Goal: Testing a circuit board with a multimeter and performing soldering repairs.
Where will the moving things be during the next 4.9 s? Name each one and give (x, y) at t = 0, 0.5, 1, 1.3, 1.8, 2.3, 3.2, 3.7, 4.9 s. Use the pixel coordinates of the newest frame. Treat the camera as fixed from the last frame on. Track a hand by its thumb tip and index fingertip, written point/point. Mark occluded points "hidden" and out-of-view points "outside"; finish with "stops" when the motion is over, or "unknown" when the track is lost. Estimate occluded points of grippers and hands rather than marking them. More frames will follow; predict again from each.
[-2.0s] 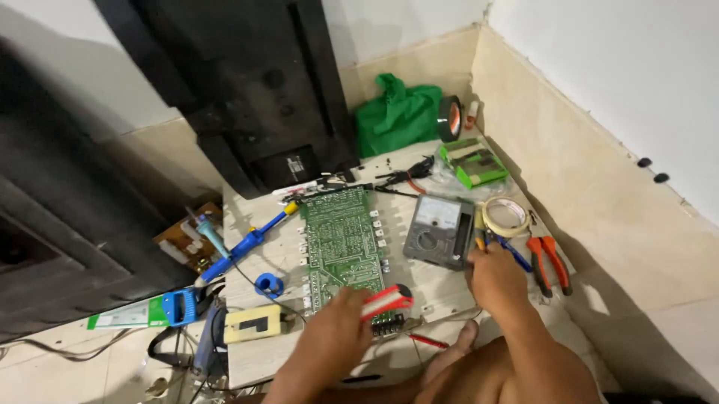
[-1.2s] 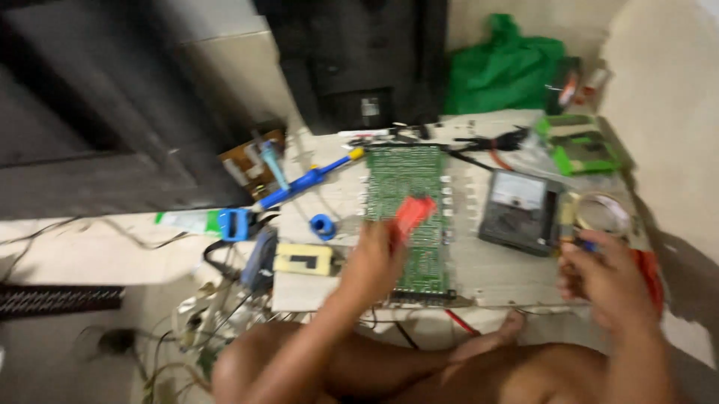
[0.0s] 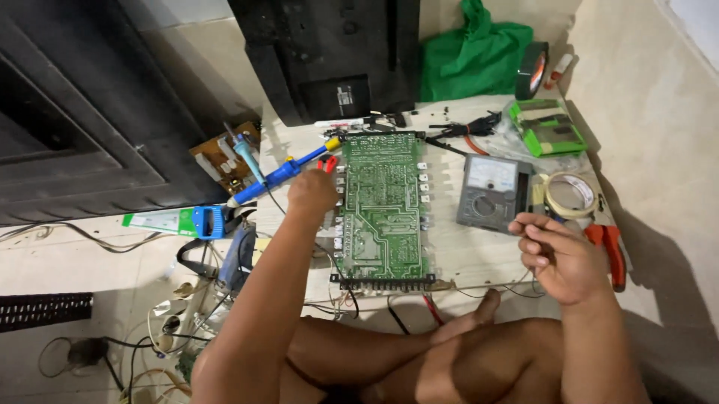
red test probe: (433, 309) (433, 309) hidden hidden hidden hidden (492, 280) (468, 293) (453, 287)
black test probe: (398, 318) (398, 318) hidden hidden hidden hidden (411, 262) (394, 288) (391, 287)
left hand: (331, 179)/(319, 189) (532, 314)/(500, 262) (373, 392)/(376, 365) outside outside outside (407, 246)/(409, 236) (401, 256)/(400, 249) (400, 268)/(402, 262)
right hand: (535, 233)/(523, 219) (535, 236)/(528, 211) (548, 236)/(547, 214) (538, 240)/(535, 227) outside/(430, 337) outside/(413, 399) (456, 247)/(461, 234) (437, 253)/(438, 243) (432, 266)/(431, 250)

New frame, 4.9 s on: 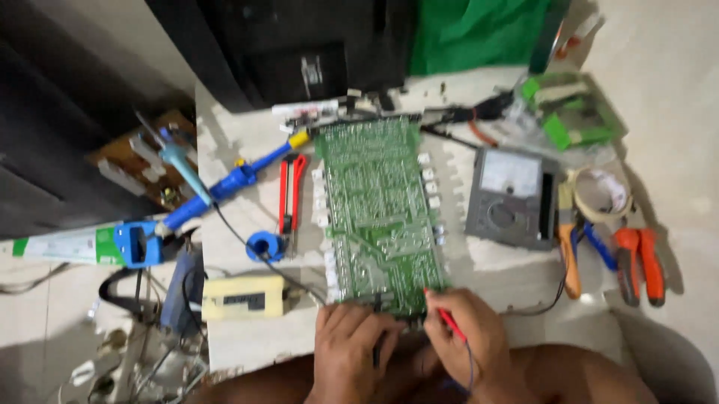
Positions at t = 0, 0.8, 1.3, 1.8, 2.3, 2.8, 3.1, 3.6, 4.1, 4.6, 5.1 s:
green circuit board: (380, 215) (380, 215) (380, 215) (386, 218) (391, 219) (390, 208) (382, 197) stops
red test probe: (448, 320) (451, 315) (509, 236) (481, 236) (480, 229) (479, 237) (480, 259) (476, 274) (465, 276) (458, 292) (454, 294)
black test probe: (377, 331) (377, 324) (309, 265) (293, 227) (298, 229) (304, 230) (368, 279) (384, 306) (392, 305) (394, 311) (391, 311)
left hand: (394, 330)/(397, 324) (397, 320)/(392, 322) (345, 266)/(326, 246) (323, 224)/(299, 204) (320, 220)/(306, 190) (331, 224)/(298, 187) (378, 282)/(390, 252) (404, 300)/(407, 289) (408, 299)/(407, 291) (411, 304)/(407, 299) (408, 299)/(404, 293)
right hand: (433, 318)/(432, 301) (439, 309)/(437, 296) (482, 225)/(471, 224) (451, 241)/(462, 218) (452, 239)/(461, 207) (457, 235)/(460, 212) (467, 252)/(450, 248) (457, 271)/(449, 262) (439, 277)/(439, 272) (435, 287)/(435, 285) (429, 286)/(430, 285)

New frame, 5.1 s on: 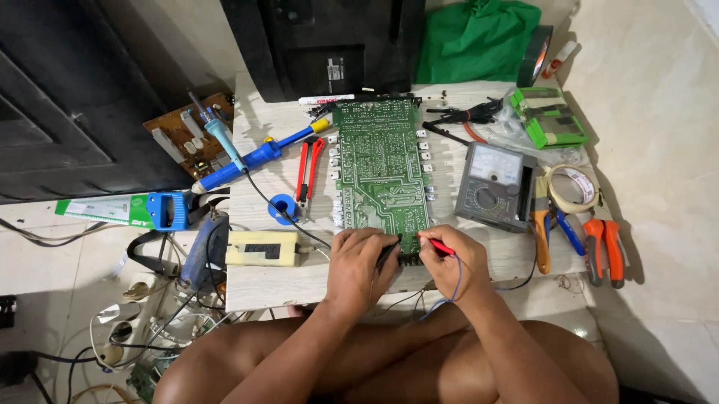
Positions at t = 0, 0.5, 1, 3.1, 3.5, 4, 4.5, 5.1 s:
red utility knife: (309, 171) (309, 171) (309, 171) (309, 171) (309, 171) (311, 155) (280, 181) (304, 232)
light blue soldering iron: (220, 135) (220, 135) (220, 135) (333, 237) (475, 298) (555, 284) (497, 251) (515, 247)
red test probe: (439, 245) (441, 242) (445, 244) hidden hidden (453, 303) stops
black test probe: (385, 254) (385, 255) (386, 254) hidden hidden (425, 390) stops
left hand: (400, 245)/(397, 239) (400, 246)/(395, 244) (399, 245)/(394, 243) (339, 275)/(341, 268) (475, 339)/(459, 324) (303, 175)/(291, 166) (301, 186)/(277, 162) (289, 238)/(281, 226)

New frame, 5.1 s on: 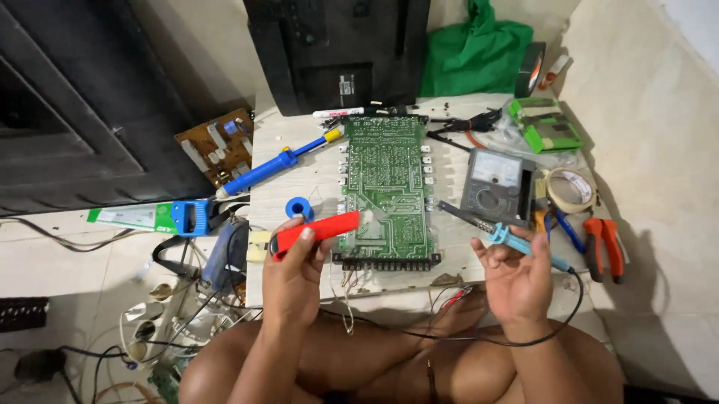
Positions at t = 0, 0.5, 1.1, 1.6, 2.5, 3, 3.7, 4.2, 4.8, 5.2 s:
red utility knife: (319, 230) (341, 230) (365, 235) (254, 228) (256, 237) (292, 250) (339, 269) (329, 283) (320, 296) (272, 279)
green circuit board: (385, 190) (385, 190) (385, 190) (385, 190) (385, 190) (385, 190) (383, 183) (389, 203) (380, 221) (359, 222)
light blue soldering iron: (512, 239) (523, 238) (527, 238) (532, 222) (564, 204) (546, 219) (494, 153) (412, 90) (423, 116) (449, 144)
left hand: (307, 232)/(299, 223) (321, 247)/(318, 244) (355, 257)/(348, 224) (275, 245)/(268, 231) (291, 255)/(264, 240) (273, 261)/(282, 250) (378, 289)/(365, 262) unknown
right hand: (544, 236)/(518, 226) (548, 238)/(530, 231) (537, 241)/(533, 238) (548, 225)/(539, 224) (521, 222)/(542, 209) (502, 226)/(524, 224) (526, 138)/(500, 146) (419, 76)/(410, 86) (429, 98)/(418, 109) (461, 128)/(446, 135)

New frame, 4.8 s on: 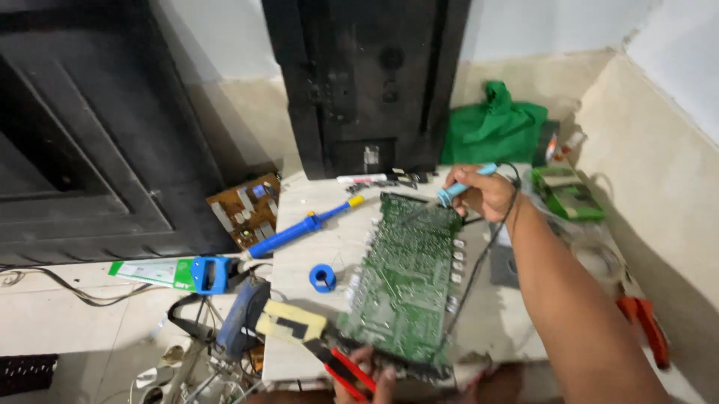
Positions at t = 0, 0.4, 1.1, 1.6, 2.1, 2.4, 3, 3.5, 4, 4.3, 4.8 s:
red utility knife: (346, 371) (302, 358) (309, 307) (309, 303) (301, 314) (303, 314) (302, 317) (296, 318) (286, 310) (296, 310) (333, 290)
green circuit board: (404, 285) (388, 291) (421, 316) (421, 318) (421, 332) (422, 333) (422, 333) (421, 336) (413, 329) (424, 333) (451, 312)
light blue soldering iron: (455, 191) (483, 222) (548, 328) (546, 356) (637, 333) (644, 315) (632, 303) (582, 279) (573, 272) (635, 309) (648, 303)
gray analog multimeter: (504, 260) (504, 260) (504, 260) (504, 260) (504, 260) (504, 260) (504, 260) (543, 256) (545, 247) (592, 270) (596, 265)
left hand: (388, 375)/(367, 353) (342, 360)/(330, 341) (335, 330)/(329, 320) (326, 333)/(326, 317) (328, 333)/(325, 328) (336, 336)/(323, 338) (337, 337)/(319, 338) (333, 338)/(315, 339) (324, 327)/(305, 328) (335, 328)/(318, 329) (364, 316)/(343, 301)
right hand: (461, 175)/(451, 184) (496, 207)/(480, 213) (577, 324)/(550, 315) (571, 362)/(555, 348) (627, 339)/(623, 319) (600, 327)/(627, 315) (594, 313)/(620, 298) (563, 301)/(575, 284) (571, 297)/(561, 279) (616, 326)/(616, 313) (629, 318)/(636, 303)

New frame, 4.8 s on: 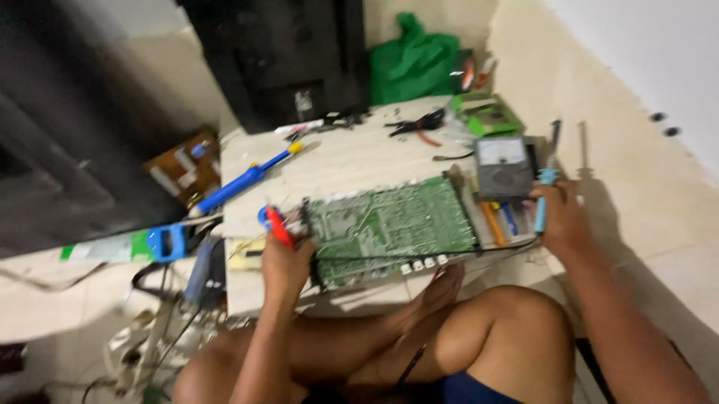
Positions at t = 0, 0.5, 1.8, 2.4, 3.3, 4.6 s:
red utility knife: (279, 228) (294, 225) (296, 265) (298, 273) (288, 290) (302, 261)
green circuit board: (389, 230) (387, 228) (388, 221) (392, 223) (387, 210) (387, 210)
light blue soldering iron: (545, 191) hidden (453, 227) (514, 231) (484, 244) (429, 227)
left hand: (310, 245)/(291, 237) (310, 246)/(295, 235) (300, 265)/(309, 256) (321, 284)/(306, 274) (296, 285)/(289, 278) (310, 268)/(298, 253)
right hand: (533, 207)/(536, 192) (599, 266)/(597, 225) (463, 223)/(456, 220) (524, 224)/(519, 225) (493, 237)/(489, 232) (435, 231)/(430, 219)

